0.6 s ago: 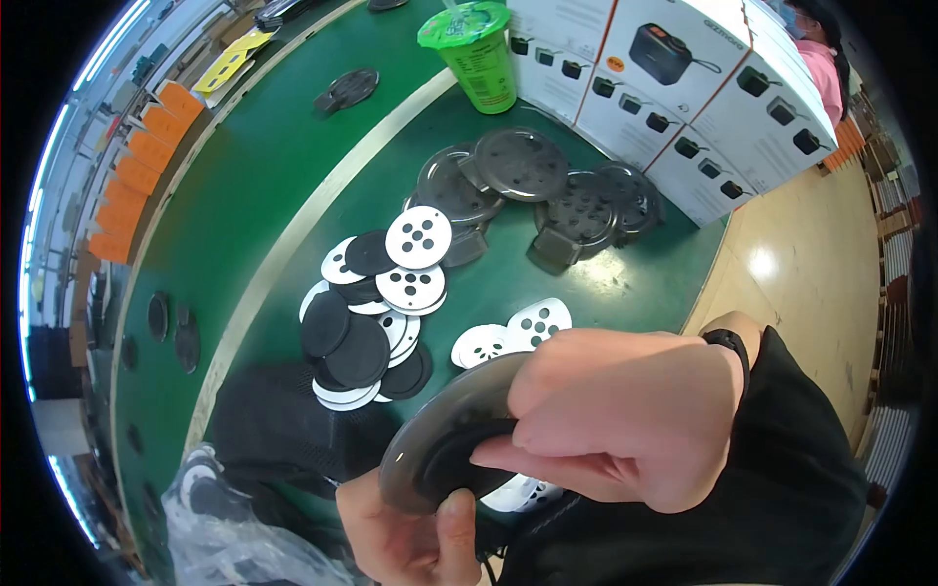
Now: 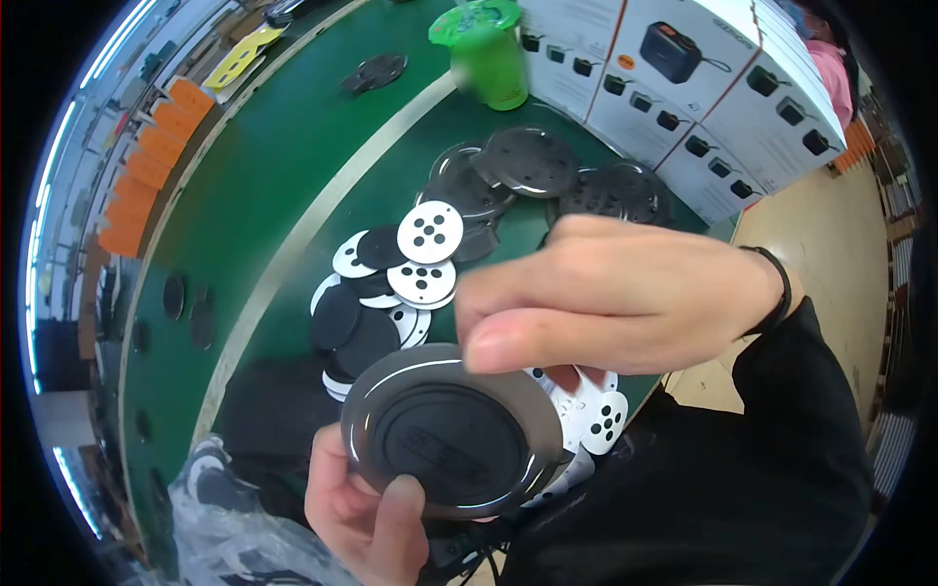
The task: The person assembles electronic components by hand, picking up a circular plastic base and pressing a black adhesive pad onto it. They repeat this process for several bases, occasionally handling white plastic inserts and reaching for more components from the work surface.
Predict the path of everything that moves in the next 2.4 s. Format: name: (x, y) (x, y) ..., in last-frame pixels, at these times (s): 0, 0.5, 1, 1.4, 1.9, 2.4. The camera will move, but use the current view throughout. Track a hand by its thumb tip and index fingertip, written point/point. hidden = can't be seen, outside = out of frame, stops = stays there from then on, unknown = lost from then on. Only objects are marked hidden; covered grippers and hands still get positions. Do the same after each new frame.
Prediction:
round dark plastic base with black pad: (451, 432) (439, 435) (264, 165) (243, 118) stops
round adhesive pad with white perforated backing: (429, 231) (429, 231) (429, 231) (419, 230) (381, 387) (389, 468)
left hand: (414, 484)/(376, 417) (420, 495)/(346, 442) (248, 179)/(264, 180) (284, 193)/(261, 163) (379, 489)/(318, 379) outside/(388, 436)
right hand: (482, 378)/(527, 352) (502, 483)/(463, 374) (494, 268)/(487, 240) (472, 256)/(458, 250) (424, 474)/(426, 444) (443, 547)/(477, 538)

